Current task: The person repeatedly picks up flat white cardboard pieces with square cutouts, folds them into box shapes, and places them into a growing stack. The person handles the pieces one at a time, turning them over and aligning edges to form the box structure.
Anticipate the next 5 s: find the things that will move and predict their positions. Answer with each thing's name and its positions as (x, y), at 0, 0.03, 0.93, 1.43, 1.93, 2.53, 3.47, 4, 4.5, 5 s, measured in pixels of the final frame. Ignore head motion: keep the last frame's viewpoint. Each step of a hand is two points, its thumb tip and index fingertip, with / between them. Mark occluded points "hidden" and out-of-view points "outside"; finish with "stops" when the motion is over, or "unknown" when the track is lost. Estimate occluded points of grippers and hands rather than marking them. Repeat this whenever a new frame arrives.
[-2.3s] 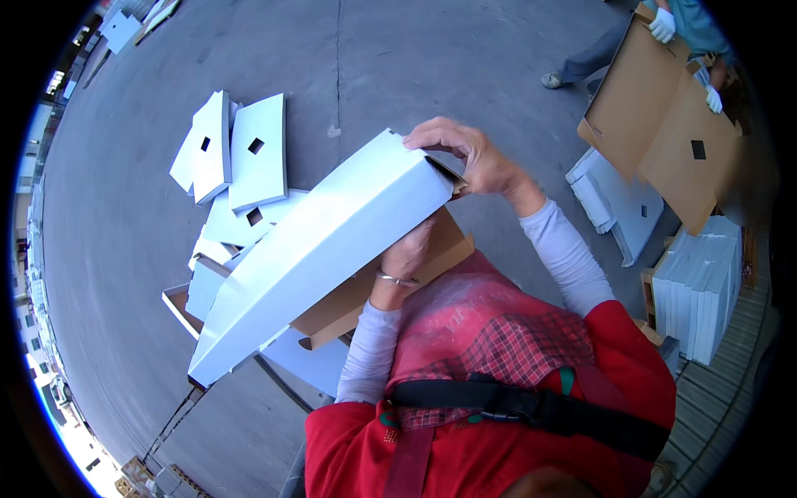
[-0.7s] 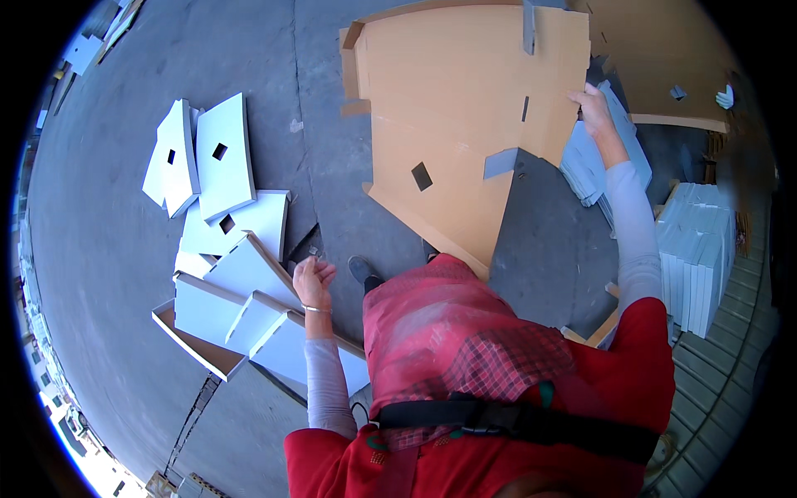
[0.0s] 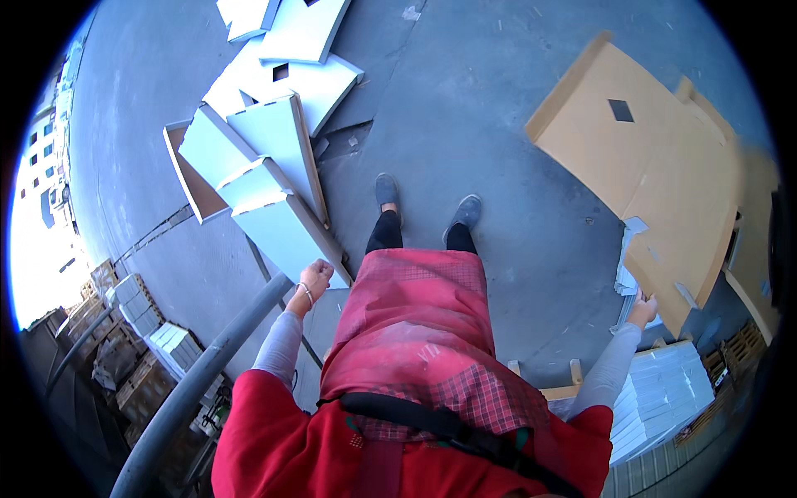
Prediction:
white and brown cardboard box: (648, 181) (651, 182) (581, 155) stops
white and brown cardboard box: (289, 239) (289, 239) (283, 238) (276, 267) (276, 234) (390, 81) (358, 117) (280, 131) (338, 188) (395, 214)
left hand: (329, 267)/(329, 271) (332, 266)/(332, 269) (294, 206)/(298, 200) (264, 249)/(269, 236) (203, 282)/(203, 245) (286, 241)/(286, 217) (233, 224)/(226, 208) (390, 259)/(388, 239) (502, 160)/(475, 112) (355, 322)/(426, 282)
right hand: (656, 292)/(653, 289) (651, 290)/(649, 286) (556, 255)/(557, 259) (489, 235)/(488, 238) (476, 231)/(472, 232) (490, 165)/(506, 139) (475, 202)/(506, 151) (409, 173)/(472, 103) (460, 232)/(524, 199) (481, 326)/(511, 287)

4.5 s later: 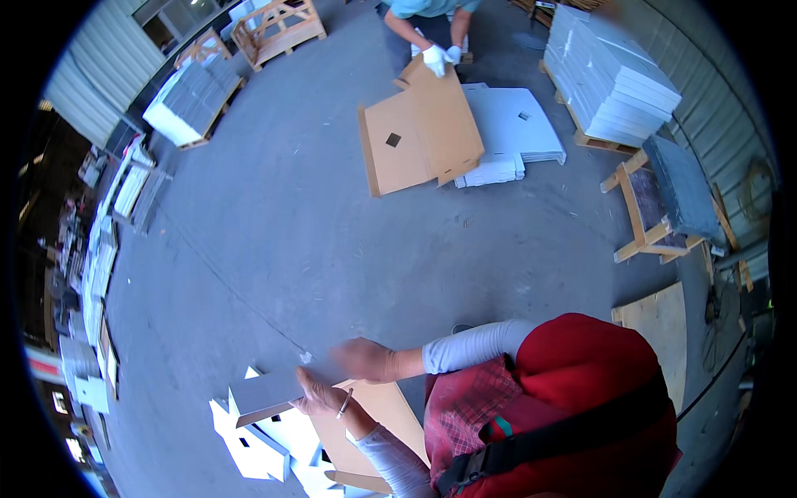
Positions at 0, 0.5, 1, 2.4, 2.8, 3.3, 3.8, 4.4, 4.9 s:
white and brown cardboard box: (349, 423) (364, 404) (389, 414) (371, 425) (366, 444) (359, 448) (324, 466) (304, 469) (335, 424)
left hand: (296, 369)/(289, 372) (320, 413)/(316, 393) (357, 432)/(341, 418) (351, 430)/(345, 414) (390, 441)/(359, 424) (392, 437)/(368, 423) (379, 436)/(363, 422) (270, 438)/(270, 432) (363, 438)/(341, 430)
right hand: (356, 375)/(331, 352) (393, 369)/(363, 358) (414, 381)/(397, 374) (394, 390)/(369, 379) (414, 387)/(377, 388) (409, 391)/(372, 392) (385, 405)/(348, 395) (356, 420)/(311, 407) (343, 377)/(345, 374)

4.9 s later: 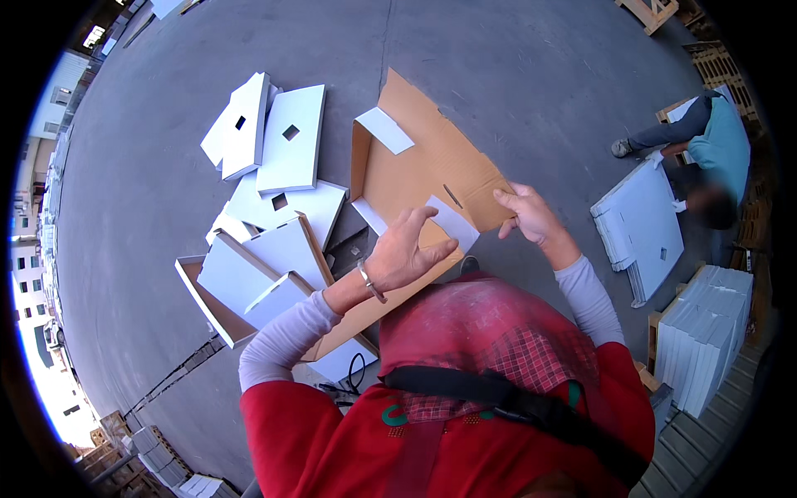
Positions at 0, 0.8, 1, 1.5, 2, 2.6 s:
white and brown cardboard box: (417, 199) (388, 176) (425, 115) (427, 101) (479, 128) (433, 141)
left hand: (452, 244)/(429, 211) (408, 181)/(408, 165) (396, 150)/(398, 120) (193, 238)/(163, 173) (178, 146)/(170, 126) (472, 239)/(481, 198)
right hand: (497, 188)/(486, 187) (512, 184)/(537, 153) (547, 196)/(575, 187) (640, 147)/(659, 147) (611, 154)/(605, 151) (452, 122)/(449, 119)

